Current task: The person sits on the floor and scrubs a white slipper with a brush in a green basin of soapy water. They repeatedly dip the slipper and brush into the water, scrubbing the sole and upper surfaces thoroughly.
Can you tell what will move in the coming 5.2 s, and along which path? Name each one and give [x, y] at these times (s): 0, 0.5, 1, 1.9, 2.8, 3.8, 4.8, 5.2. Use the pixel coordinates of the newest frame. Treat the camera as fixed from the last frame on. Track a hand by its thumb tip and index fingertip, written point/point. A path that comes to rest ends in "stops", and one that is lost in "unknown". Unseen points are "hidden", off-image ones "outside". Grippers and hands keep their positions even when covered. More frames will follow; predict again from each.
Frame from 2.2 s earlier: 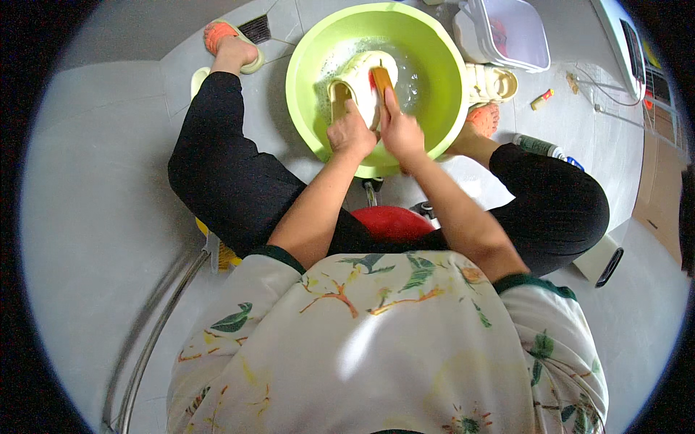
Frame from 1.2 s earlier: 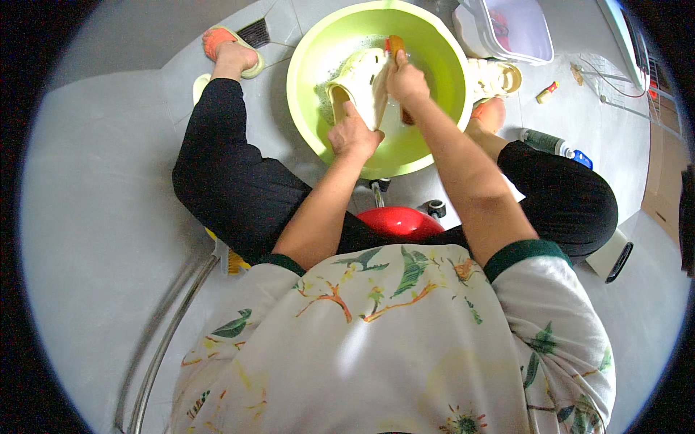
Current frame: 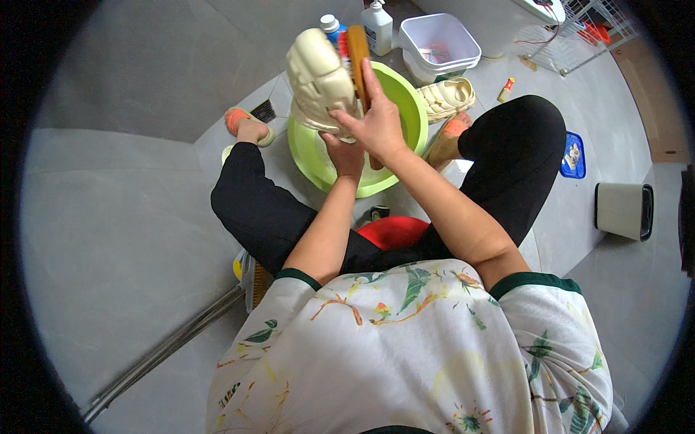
cream white clog slipper: [323, 84] [319, 88] [354, 101] [358, 101] [343, 103] [332, 113] [348, 112] [338, 114]
wooden brush with red bristles: [363, 78] [368, 88] [390, 138] [404, 140] [396, 139] [374, 109] [367, 96] [363, 120]
left hand: [360, 124]/[331, 116] [361, 132]/[330, 128] [379, 164]/[372, 140] [358, 126]/[330, 105] [349, 139]/[311, 118] [345, 145]/[307, 133] [352, 147]/[328, 129] [345, 145]/[321, 131]
right hand: [336, 116]/[371, 57] [338, 126]/[377, 70] [386, 97]/[373, 104] [385, 111]/[386, 91] [385, 139]/[396, 125] [374, 114]/[377, 103] [367, 110]/[371, 93] [369, 141]/[373, 115]

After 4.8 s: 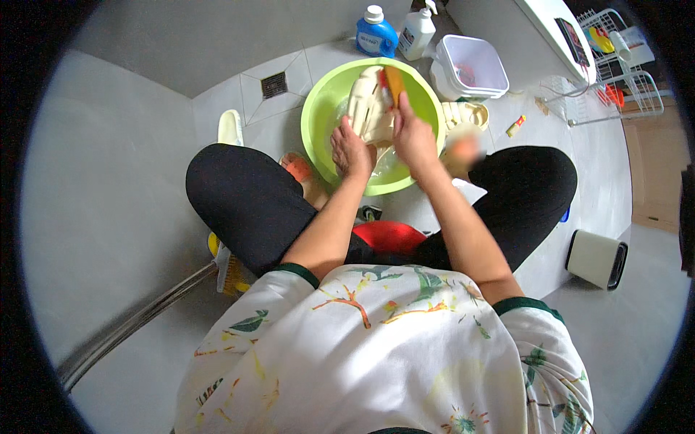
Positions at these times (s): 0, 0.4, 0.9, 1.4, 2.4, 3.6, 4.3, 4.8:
cream white clog slipper: [370, 106] [358, 105] [376, 120] [375, 119] [362, 111] [365, 121] [358, 135] [361, 139]
wooden brush with red bristles: [397, 95] [388, 118] [386, 89] [395, 63] [412, 114] [411, 102] [371, 129] [370, 124]
left hand: [364, 142]/[345, 118] [356, 138]/[335, 117] [361, 138]/[351, 117] [360, 138]/[349, 115] [365, 124]/[342, 110] [348, 108]/[330, 94] [360, 126]/[336, 101] [358, 123]/[340, 112]
right hand: [395, 110]/[401, 94] [389, 141]/[398, 116] [391, 117]/[395, 97] [396, 83]/[402, 68] [399, 111]/[408, 98] [394, 118]/[412, 87] [370, 153]/[371, 132] [371, 140]/[373, 122]

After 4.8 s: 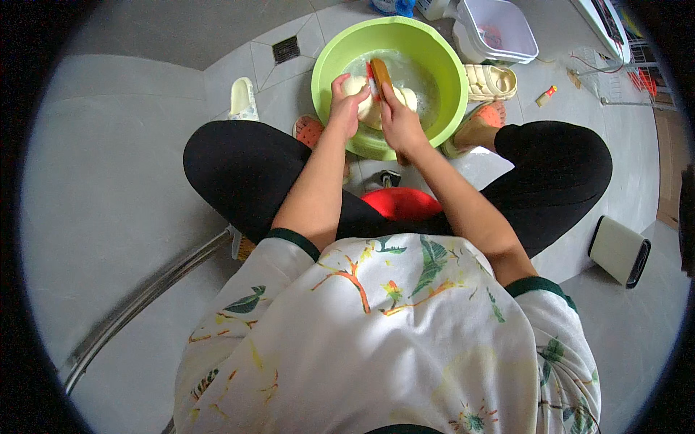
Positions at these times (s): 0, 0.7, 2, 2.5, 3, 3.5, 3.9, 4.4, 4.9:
wooden brush with red bristles: [383, 87] [390, 84] [391, 95] [415, 97] [365, 89] [391, 80] [364, 93] [402, 92] [384, 97]
left hand: [371, 86]/[352, 75] [366, 77]/[356, 74] [367, 80]/[360, 75] [337, 77]/[330, 72] [341, 77]/[335, 73] [347, 75]/[341, 70] [344, 83]/[341, 80] [347, 89]/[344, 87] [349, 91]/[346, 90]
right hand: [384, 104]/[386, 85] [388, 99]/[392, 79] [390, 118]/[390, 95] [411, 104]/[408, 91] [374, 114]/[373, 97] [391, 103]/[392, 83] [370, 122]/[368, 99] [401, 110]/[401, 90] [391, 120]/[391, 101]

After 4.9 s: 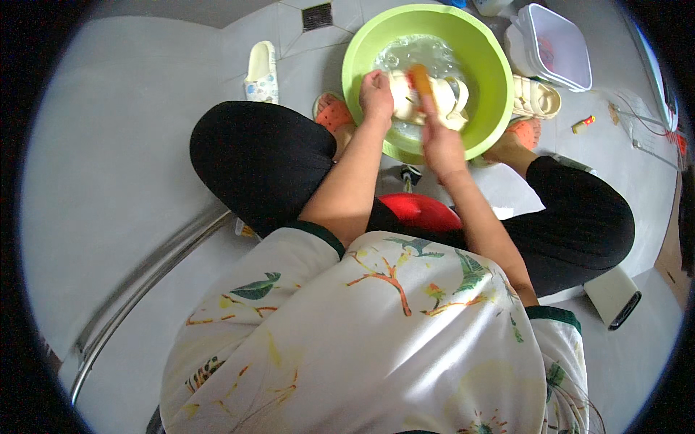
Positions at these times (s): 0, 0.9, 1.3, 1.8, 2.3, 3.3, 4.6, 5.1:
cream white clog slipper: [425, 101] [422, 98] [430, 95] [418, 68] [425, 64] [400, 43] [417, 56] [394, 57]
wooden brush with red bristles: [425, 93] [438, 99] [488, 108] [468, 98] [504, 105] [452, 103] [440, 110] [437, 108]
left hand: [386, 77]/[382, 74] [386, 75]/[383, 70] [399, 70]/[400, 60] [403, 61]/[407, 48] [323, 33]/[331, 22] [410, 93]/[364, 44] [405, 84]/[388, 48] [388, 81]/[366, 55]
right hand: [427, 121]/[430, 99] [436, 130]/[439, 109] [472, 109]/[498, 107] [440, 101]/[481, 85] [514, 91]/[503, 86] [438, 118]/[452, 88] [416, 127]/[439, 101] [410, 122]/[437, 95]

